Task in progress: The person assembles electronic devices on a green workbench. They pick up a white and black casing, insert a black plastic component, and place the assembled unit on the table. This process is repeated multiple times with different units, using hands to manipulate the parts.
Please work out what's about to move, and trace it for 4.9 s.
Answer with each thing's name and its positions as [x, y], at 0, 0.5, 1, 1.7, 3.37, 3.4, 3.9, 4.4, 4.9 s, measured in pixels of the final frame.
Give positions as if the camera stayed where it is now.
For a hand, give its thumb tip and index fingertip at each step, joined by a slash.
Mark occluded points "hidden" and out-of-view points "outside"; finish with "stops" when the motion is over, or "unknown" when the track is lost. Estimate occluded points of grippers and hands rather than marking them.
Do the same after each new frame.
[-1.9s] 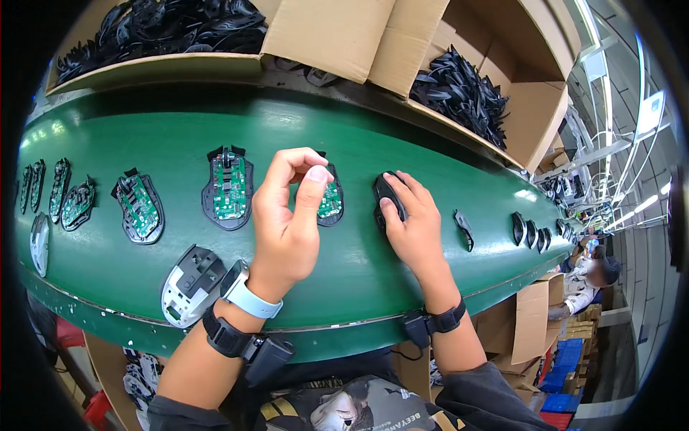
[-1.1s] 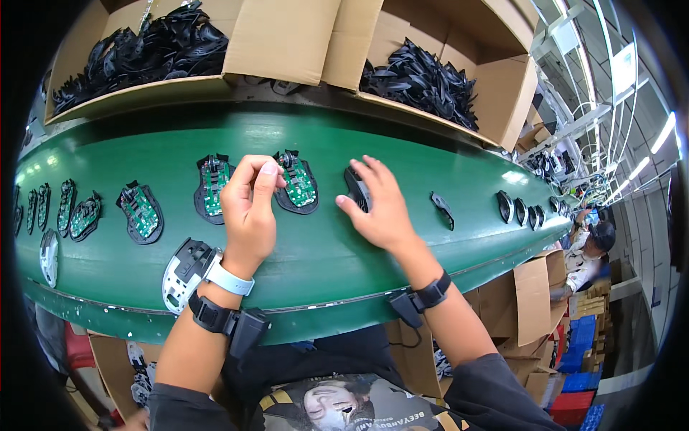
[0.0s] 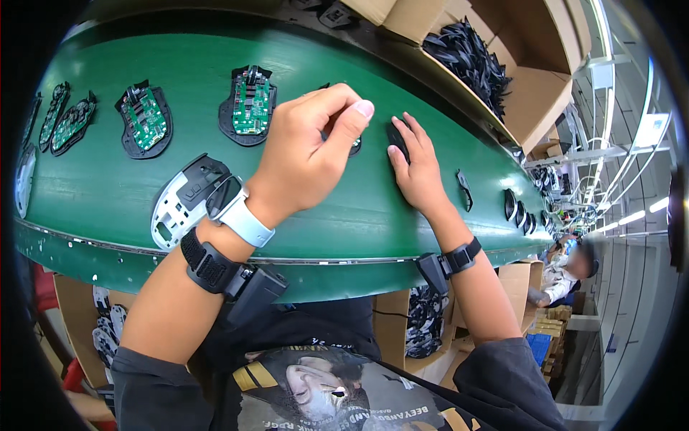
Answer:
white and black mouse casing: [397, 142] [408, 144] [443, 182] [482, 186] [502, 197] stops
white and black mouse casing: [187, 200] [187, 200] [187, 200] hidden [290, 237] [299, 232] [321, 194] [350, 119] [359, 127]
black plastic side panel: [465, 190] [465, 190] [465, 190] [465, 190] [349, 263] [356, 259] [383, 199] [368, 152] [371, 168]
left hand: [362, 109]/[355, 125] [357, 115]/[347, 130] [339, 126]/[332, 145] [312, 130]/[307, 149] [298, 257]/[260, 213] [315, 262]/[273, 203] [297, 179]/[329, 159] [325, 86]/[369, 104] [338, 85]/[380, 105]
right hand: [389, 152]/[395, 121] [386, 150]/[429, 125] [408, 198]/[474, 165] [478, 184]/[484, 176] [370, 266]/[367, 262] [373, 264]/[371, 260] [380, 194]/[383, 185] [464, 66]/[468, 54] [490, 62]/[487, 56]

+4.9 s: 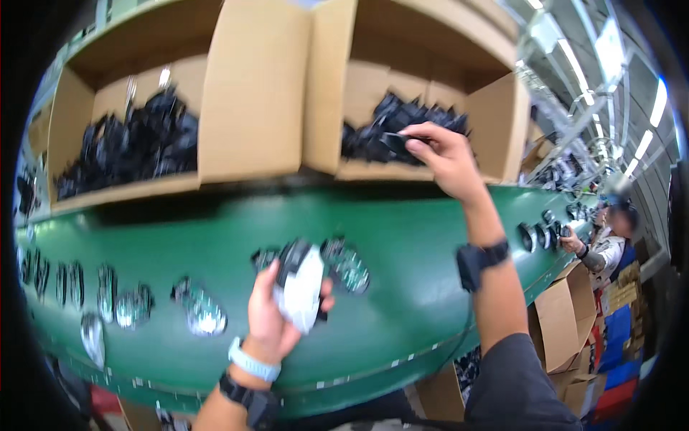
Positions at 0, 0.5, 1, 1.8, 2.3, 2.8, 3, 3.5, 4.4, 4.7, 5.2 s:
white and black mouse casing: [299, 286] [304, 282] [307, 281] [327, 250] [318, 278] [321, 271] [375, 263] [365, 252] [481, 236] [496, 229] [496, 255]
black plastic side panel: [322, 312] hidden hidden [314, 303] [295, 318] [309, 306] [315, 301] [329, 340] [360, 411] outside outside
black plastic side panel: [398, 142] [350, 287] [330, 276] [343, 270] [323, 308] hidden hidden hidden hidden hidden hidden
left hand: [273, 256]/[313, 257] [274, 264]/[314, 258] [269, 264]/[311, 256] [304, 291]/[314, 274] [281, 307]/[289, 273] [318, 312]/[312, 304] [339, 319]/[341, 301] [272, 292]/[272, 286] [366, 418]/[362, 402] outside outside
right hand: [407, 143]/[403, 136] [355, 304]/[358, 284] [336, 280]/[337, 268] [345, 280]/[341, 254] [326, 328]/[336, 238] [329, 293]/[339, 238] [375, 278]/[383, 242] [363, 265]/[356, 239] [475, 237]/[479, 226] [487, 231]/[490, 221] outside/[265, 425]

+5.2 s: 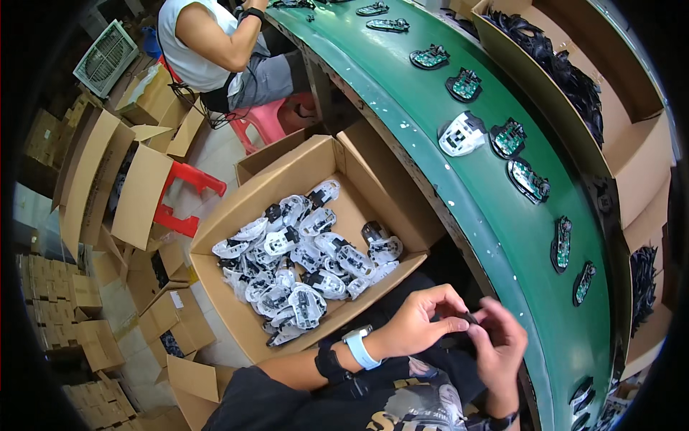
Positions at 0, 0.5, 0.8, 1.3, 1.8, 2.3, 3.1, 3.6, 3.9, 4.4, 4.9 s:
black plastic side panel: [465, 319] [482, 333] [500, 332] [511, 379] [535, 397] [534, 394] [591, 337] [612, 308] [602, 289] [597, 287] [591, 265]
white and black mouse casing: [322, 194] [324, 192] [335, 190] [511, 347] [554, 375] [555, 372] [592, 336] [620, 309] [611, 288] [606, 285] [602, 268]
left hand: [459, 325]/[460, 311] [318, 205]/[316, 189] [326, 196]/[326, 181] [488, 363]/[522, 339] [517, 408]/[562, 380] [519, 400]/[565, 379] [590, 330]/[573, 305] [625, 286]/[621, 274] [612, 277]/[613, 255] [602, 277]/[604, 264] [604, 240]/[604, 248]
right hand: [468, 332]/[484, 302] [478, 335]/[489, 309] [502, 333]/[509, 312] [505, 386]/[523, 376] [531, 402]/[547, 397] [528, 402]/[549, 392] [567, 356]/[605, 323] [605, 315]/[624, 307] [598, 292]/[611, 281] [590, 289]/[604, 281] [599, 282]/[618, 268]

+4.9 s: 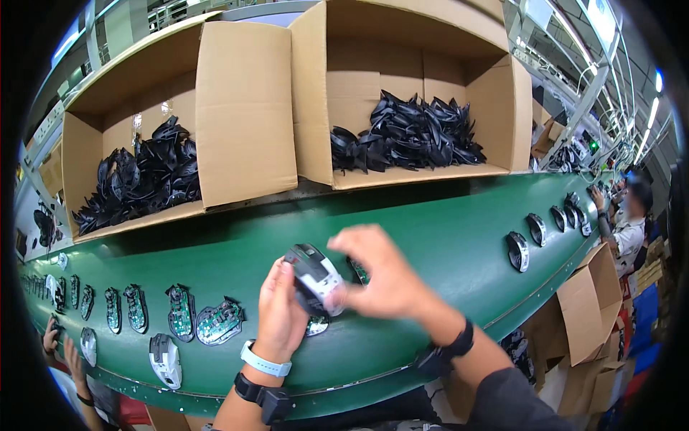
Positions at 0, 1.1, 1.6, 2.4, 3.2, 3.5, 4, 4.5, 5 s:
white and black mouse casing: [318, 279] [292, 277] [287, 277] [321, 266] [297, 256] [356, 251] [391, 263] [474, 242] [516, 228]
black plastic side panel: hidden [322, 263] [308, 269] [322, 291] hidden hidden hidden hidden hidden
left hand: [285, 262]/[302, 255] [289, 277]/[278, 242] [291, 276]/[271, 246] [282, 277]/[288, 265] [305, 290]/[283, 263] [322, 301]/[325, 303] [322, 301]/[322, 302] [393, 333]/[398, 323] outside
right hand: [329, 294]/[334, 247] [332, 289]/[329, 271] [317, 287]/[314, 276] [314, 306]/[341, 231] [320, 283]/[346, 220] [343, 257]/[347, 226] [385, 265]/[385, 247] [405, 253]/[402, 236] [514, 227]/[516, 214]

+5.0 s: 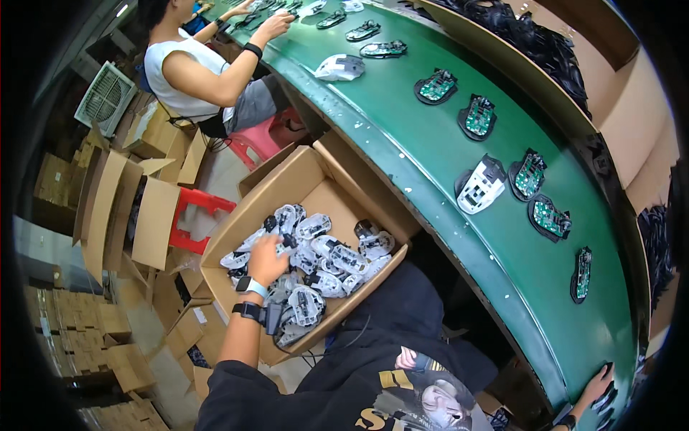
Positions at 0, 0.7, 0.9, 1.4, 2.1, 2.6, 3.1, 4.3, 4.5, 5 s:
white and black mouse casing: [606, 372] [600, 373] [600, 370] [597, 382] hidden hidden hidden [612, 376] stops
white and black mouse casing: [282, 246] [368, 234] [535, 205] [626, 246] [301, 268] [285, 277] hidden [591, 209] [589, 216] [589, 226]
small black button piece: hidden hidden hidden hidden hidden hidden hidden [616, 248] [606, 242] [589, 238]
left hand: [285, 254]/[280, 240] [371, 248]/[347, 231] [537, 254]/[532, 165] [616, 279]/[625, 240] [300, 293]/[315, 249] [285, 288]/[286, 285] [293, 282]/[289, 282] [597, 181]/[604, 182] [604, 200]/[595, 178] [591, 250]/[598, 201]
right hand: [607, 369]/[615, 365] [602, 370]/[608, 369] [601, 368]/[608, 366] [594, 377]/[614, 372] unknown

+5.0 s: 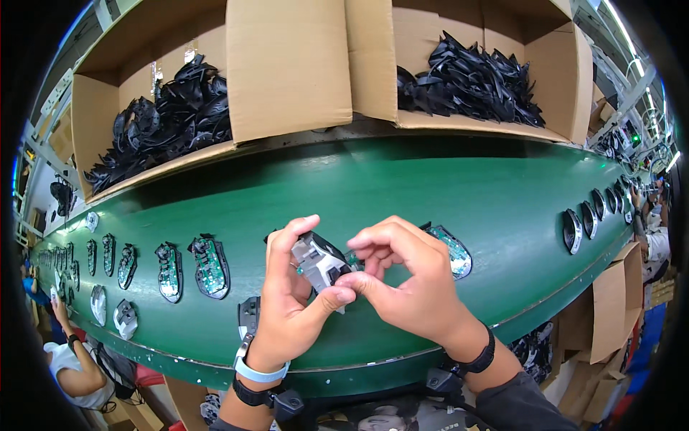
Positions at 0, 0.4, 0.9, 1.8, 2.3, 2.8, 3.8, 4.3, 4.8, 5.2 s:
white and black mouse casing: [322, 267] [203, 236] [202, 232] [208, 246] [239, 273] [234, 277] [237, 243] outside outside [362, 381]
small black button piece: [340, 274] [215, 239] [216, 239] [216, 240] [227, 255] [240, 271] hidden hidden hidden hidden
black plastic side panel: hidden hidden hidden [241, 220] [255, 266] [252, 263] hidden hidden outside [339, 403]
left hand: [351, 288]/[311, 217] [208, 231]/[182, 194] [216, 230]/[176, 208] [199, 236]/[188, 203] [265, 298]/[230, 227] [218, 293]/[222, 223] [235, 259]/[202, 221] outside outside/[299, 418] [344, 413]/[337, 334]
right hand: [348, 277]/[352, 244] [224, 181]/[220, 171] [229, 116]/[233, 118] [242, 205]/[237, 177] [253, 275]/[256, 244] [262, 278]/[243, 247] [274, 258]/[276, 235] outside/[347, 381] outside [360, 411]/[392, 378]

